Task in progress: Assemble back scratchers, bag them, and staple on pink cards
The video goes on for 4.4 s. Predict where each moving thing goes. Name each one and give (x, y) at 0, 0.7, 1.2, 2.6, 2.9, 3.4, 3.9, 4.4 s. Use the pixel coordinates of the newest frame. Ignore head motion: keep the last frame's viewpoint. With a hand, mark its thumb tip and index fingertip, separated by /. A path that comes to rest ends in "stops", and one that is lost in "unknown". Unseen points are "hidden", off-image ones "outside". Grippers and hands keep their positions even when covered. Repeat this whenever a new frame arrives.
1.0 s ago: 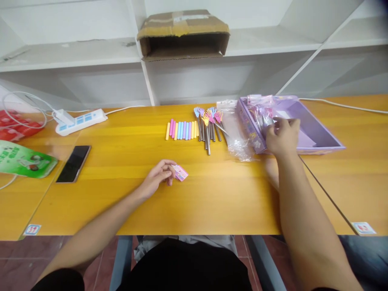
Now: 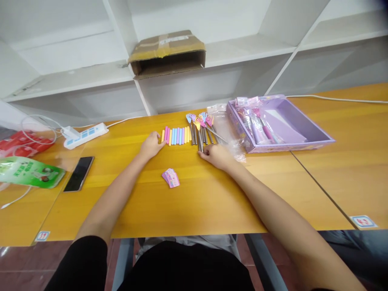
yellow-clawed telescopic metal back scratcher: (199, 136) (207, 130) (218, 161) (214, 166) stops
yellow handle sleeve: (162, 136) (156, 157) (171, 171) (173, 177) (174, 177) (174, 178) stops
left hand: (164, 141)/(160, 140) (157, 162)/(154, 162) (167, 178)/(171, 172) (166, 182)/(173, 177) (167, 184)/(174, 178) (168, 184)/(175, 178) (169, 185)/(176, 179) (170, 187)/(177, 181)
right hand: (199, 152)/(207, 157) (205, 142)/(211, 150) (192, 157)/(187, 166) (193, 164)/(188, 171) (193, 163)/(186, 171) (194, 161)/(186, 176) (193, 163)/(184, 171) (196, 159)/(180, 169)

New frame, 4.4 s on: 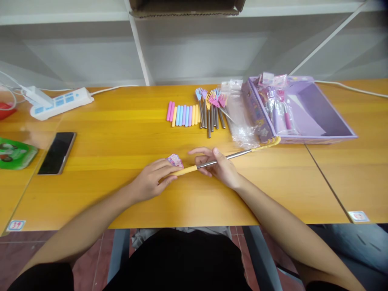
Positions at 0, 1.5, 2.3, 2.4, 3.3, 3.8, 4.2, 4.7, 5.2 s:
yellow-clawed telescopic metal back scratcher: (238, 154) (232, 161) (221, 150) (220, 150) (208, 157) (208, 161) (207, 162) (206, 163) (205, 165)
yellow handle sleeve: (184, 171) (187, 176) (175, 163) (173, 163) (161, 161) (163, 163) (163, 164) (165, 166) (166, 167)
left hand: (176, 177)/(184, 170) (179, 183)/(187, 174) (170, 166)/(175, 163) (173, 169)/(174, 164) (158, 164)/(158, 151) (160, 165)/(160, 154) (161, 166)/(162, 155) (163, 167)/(165, 157) (165, 167)/(168, 158)
right hand: (214, 146)/(188, 155) (206, 156)/(179, 167) (252, 128)/(218, 139) (247, 129)/(217, 142) (228, 145)/(200, 153) (227, 148)/(198, 157) (224, 150)/(195, 159) (220, 152)/(192, 162) (216, 154)/(190, 165)

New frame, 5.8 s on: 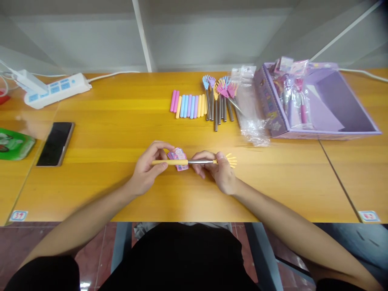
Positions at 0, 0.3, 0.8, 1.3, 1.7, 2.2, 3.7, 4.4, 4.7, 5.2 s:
yellow-clawed telescopic metal back scratcher: (212, 162) (211, 162) (210, 152) (198, 154) (201, 175) (204, 185) (218, 173) (216, 188) (213, 190) (201, 194)
yellow handle sleeve: (170, 162) (170, 162) (171, 156) (163, 162) (165, 180) hidden hidden hidden hidden hidden
left hand: (168, 162)/(173, 150) (170, 162)/(175, 150) (170, 163)/(175, 156) (174, 169)/(174, 162) (175, 193)/(178, 173) (184, 199)/(183, 179) (117, 174)/(121, 165) (142, 193)/(148, 184) (169, 194)/(172, 186) (183, 196)/(185, 188)
right hand: (220, 152)/(191, 164) (219, 153)/(191, 164) (218, 140)/(192, 153) (199, 212)/(189, 205) (223, 179)/(209, 170) (214, 182)/(212, 184) (295, 178)/(291, 174) (272, 190)/(264, 186) (237, 194)/(226, 191) (213, 194)/(209, 196)

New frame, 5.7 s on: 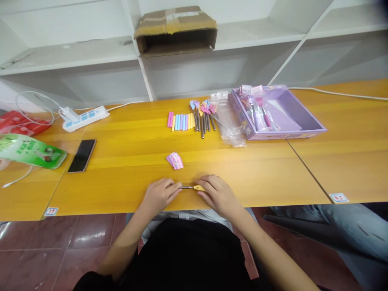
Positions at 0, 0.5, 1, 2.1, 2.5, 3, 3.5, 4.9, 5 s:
yellow-clawed telescopic metal back scratcher: (195, 188) (194, 187) (199, 184) (209, 180) (207, 184) (195, 180) (192, 187) (195, 188) (196, 188)
yellow handle sleeve: hidden hidden hidden (126, 183) (135, 189) (154, 185) (173, 190) stops
left hand: (180, 189)/(181, 185) (180, 188)/(180, 186) (159, 186)/(160, 183) (127, 186)/(130, 181) (135, 190)/(138, 186) (153, 185)/(155, 182) (170, 191)/(171, 188) (167, 192)/(183, 185) (165, 192)/(182, 185)
right hand: (199, 191)/(195, 183) (200, 191)/(195, 185) (224, 186)/(215, 179) (277, 181)/(272, 175) (261, 185)/(255, 178) (227, 182)/(216, 174) (206, 189)/(197, 181) stops

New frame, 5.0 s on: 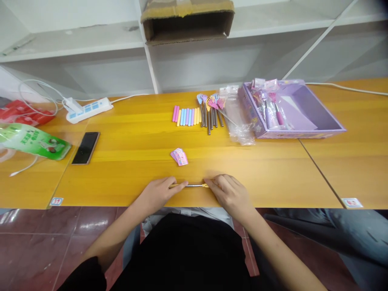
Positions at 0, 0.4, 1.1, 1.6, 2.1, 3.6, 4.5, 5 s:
yellow-clawed telescopic metal back scratcher: (201, 185) (212, 180) (225, 176) (226, 179) (216, 176) (170, 119) (174, 124) (176, 126)
yellow handle sleeve: (175, 185) hidden hidden hidden hidden (161, 138) (165, 144) (167, 144)
left hand: (168, 187)/(186, 181) (144, 181)/(164, 176) (141, 179)/(153, 174) (140, 182)/(153, 179) (161, 183)/(175, 178) (160, 142)/(163, 135) (165, 149)/(169, 141) (166, 149)/(171, 142)
right hand: (213, 186)/(204, 179) (256, 181)/(247, 175) (296, 175)/(293, 169) (295, 178)/(297, 176) (250, 174)/(245, 172) (241, 125)/(248, 121) (226, 132)/(239, 126) (228, 132)/(241, 126)

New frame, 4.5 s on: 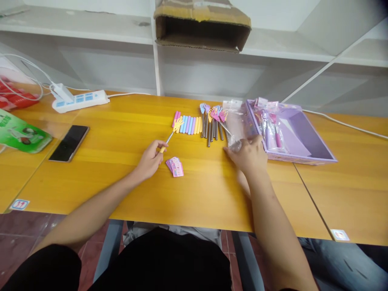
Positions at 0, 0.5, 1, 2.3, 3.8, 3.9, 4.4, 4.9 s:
yellow-clawed telescopic metal back scratcher: (174, 131) (176, 133) (178, 135) (181, 136) (228, 135) (228, 129) (187, 158) (186, 159)
yellow handle sleeve: (162, 150) (164, 151) (164, 153) (165, 155) (198, 159) (213, 163) hidden hidden
long clear plastic bag: (234, 124) (234, 124) (234, 125) (239, 105) (140, 131) (138, 132) (137, 121) (133, 130)
left hand: (161, 156)/(166, 148) (162, 157)/(168, 149) (163, 158)/(170, 151) (166, 158)/(174, 154) (172, 155)/(168, 162) (169, 153)/(166, 159) (160, 146)/(162, 154) (165, 149)/(171, 151)
right hand: (226, 147)/(239, 142) (227, 146)/(241, 142) (231, 145)/(244, 139) (245, 138)/(242, 135) (215, 144)/(208, 149) (219, 144)/(209, 150) (195, 165)/(191, 169) (194, 165)/(194, 173)

